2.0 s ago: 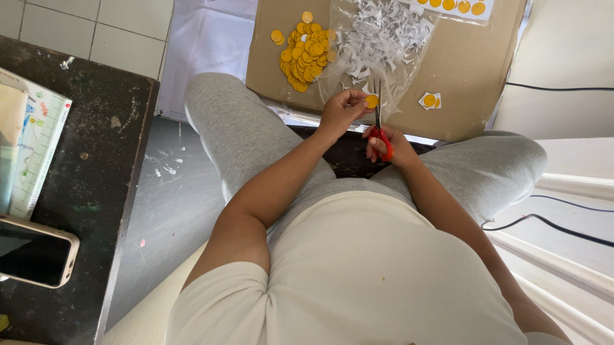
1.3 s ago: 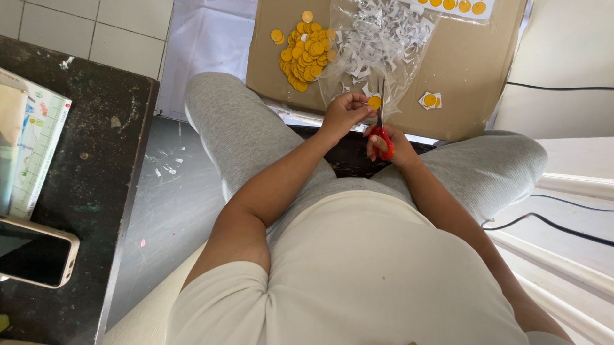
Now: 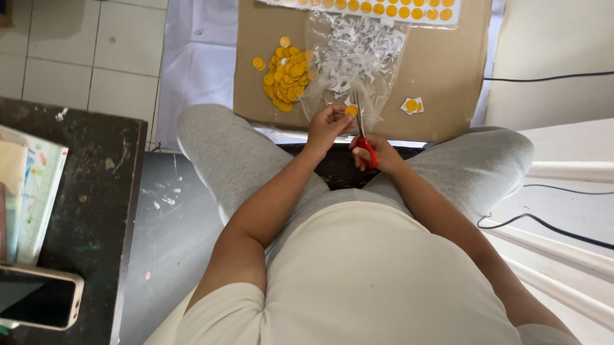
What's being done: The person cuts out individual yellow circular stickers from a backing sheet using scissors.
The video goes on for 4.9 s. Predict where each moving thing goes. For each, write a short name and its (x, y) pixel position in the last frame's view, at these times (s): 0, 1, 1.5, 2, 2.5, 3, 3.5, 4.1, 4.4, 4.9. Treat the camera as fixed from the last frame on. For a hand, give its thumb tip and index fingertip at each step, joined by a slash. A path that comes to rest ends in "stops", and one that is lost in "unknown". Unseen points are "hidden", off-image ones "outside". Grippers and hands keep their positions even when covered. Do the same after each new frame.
left hand: (351, 115)/(347, 107) (352, 121)/(351, 110) (353, 121)/(351, 112) (353, 123)/(350, 114) (358, 125)/(351, 120) (360, 126)/(354, 122) (352, 118)/(349, 115) stops

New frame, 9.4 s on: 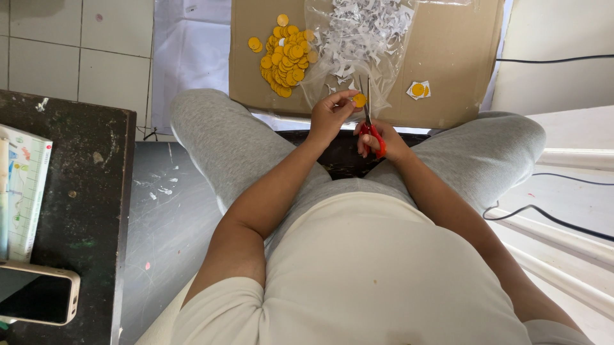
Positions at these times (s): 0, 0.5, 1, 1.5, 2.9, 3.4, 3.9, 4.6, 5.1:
round yellow sticker: (359, 100) (360, 101) (360, 100) (361, 100) (361, 102) (359, 103) (360, 102) (358, 97) (350, 80)
left hand: (354, 105)/(356, 92) (353, 105)/(355, 93) (353, 105)/(354, 91) (356, 106)/(356, 94) (355, 102)/(357, 91) (353, 102)/(356, 91) (353, 103)/(357, 92) (354, 102)/(354, 91) (345, 87)/(342, 78)

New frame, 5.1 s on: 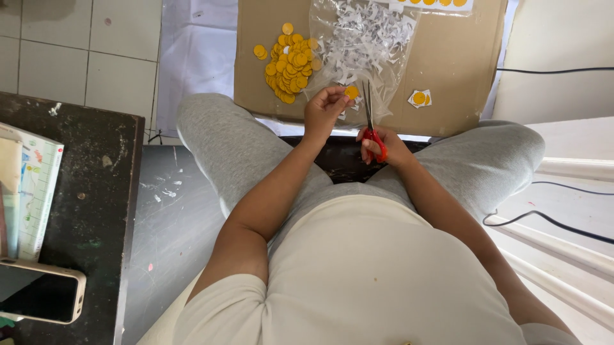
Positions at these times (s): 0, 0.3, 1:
red-handled scissors: (370, 128) (373, 131) (428, 105)
round yellow sticker: (352, 92) (332, 82) hidden
left hand: (347, 98)/(345, 89) (327, 87)/(324, 78) (277, 58)/(262, 43)
right hand: (361, 140)/(358, 137) (362, 143)/(360, 137) (404, 109)/(419, 101)

